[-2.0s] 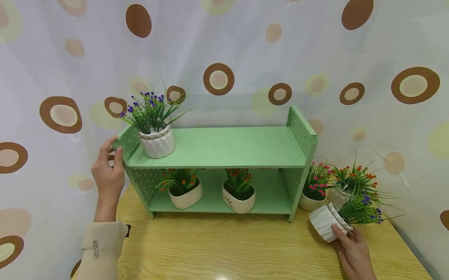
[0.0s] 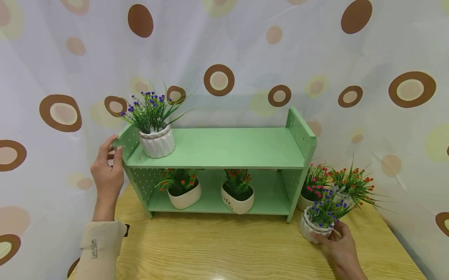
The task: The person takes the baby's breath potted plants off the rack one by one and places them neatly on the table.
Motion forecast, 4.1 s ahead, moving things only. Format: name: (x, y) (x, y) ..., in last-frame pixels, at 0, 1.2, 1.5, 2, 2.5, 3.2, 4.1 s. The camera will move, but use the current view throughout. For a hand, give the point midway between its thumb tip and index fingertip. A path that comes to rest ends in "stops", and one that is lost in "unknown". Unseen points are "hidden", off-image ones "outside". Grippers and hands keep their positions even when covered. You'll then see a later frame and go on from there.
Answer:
right hand: (323, 221) (325, 220) (326, 220) (331, 226) (298, 215) (210, 151) (167, 136)

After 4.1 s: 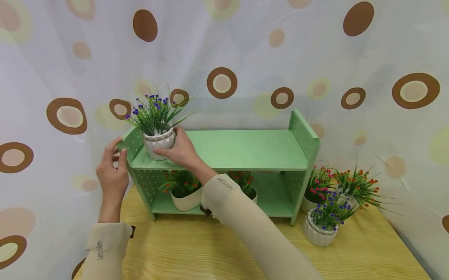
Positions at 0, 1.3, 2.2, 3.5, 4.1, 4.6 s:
purple flowers with long leaves in ribbed white pot: (158, 131) (189, 138) (229, 154) (308, 216) (362, 221) (389, 217)
right hand: (171, 138) (199, 144) (241, 160) (309, 220) (361, 222) (381, 216)

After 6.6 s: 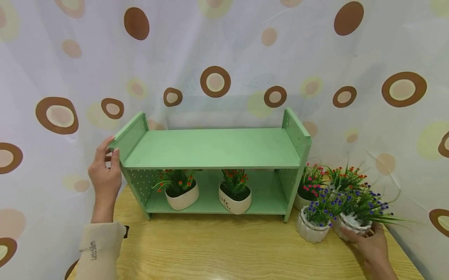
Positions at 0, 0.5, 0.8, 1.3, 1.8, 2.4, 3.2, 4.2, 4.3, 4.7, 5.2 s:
orange flowers in oval pot with lettering: (235, 193) (235, 193) (235, 193) (235, 193) (235, 193) (235, 193) (235, 193) (234, 192) (234, 192) (237, 193) (244, 197)
right hand: (358, 218) (358, 218) (357, 217) (360, 219) (367, 224) (329, 207) (256, 190) (244, 191) (244, 191) (246, 193) (255, 198)

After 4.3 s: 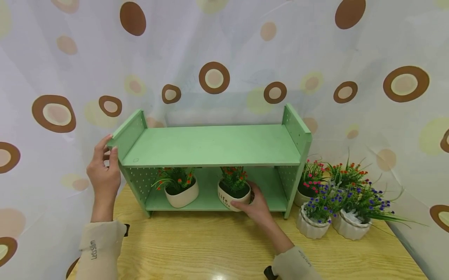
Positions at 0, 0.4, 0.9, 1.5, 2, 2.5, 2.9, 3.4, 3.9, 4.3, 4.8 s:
orange flowers in oval pot with lettering: (234, 190) (237, 191) (244, 195) (259, 206) (269, 214) (273, 218) (273, 221) (271, 225) stops
right hand: (244, 189) (246, 190) (255, 196) (272, 207) (279, 215) (284, 218) (283, 222) (282, 226) stops

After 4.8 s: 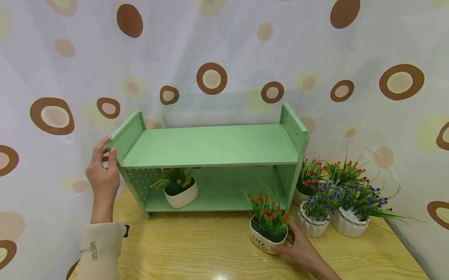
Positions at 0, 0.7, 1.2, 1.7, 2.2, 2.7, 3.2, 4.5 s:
left hand: (122, 142) (122, 142) (122, 142) (122, 142) (122, 142) (121, 145) (139, 167) (180, 187)
right hand: (278, 226) (279, 227) (281, 221) (307, 168) (303, 132) (301, 135) stops

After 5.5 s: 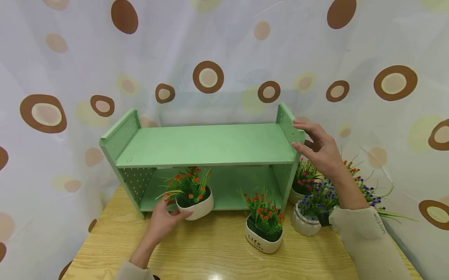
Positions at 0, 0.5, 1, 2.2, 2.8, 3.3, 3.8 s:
orange flowers in plain oval white pot: (194, 196) (206, 204) (208, 211) (208, 228) (208, 228) (208, 228) hidden
left hand: (195, 199) (203, 205) (205, 212) (206, 225) stops

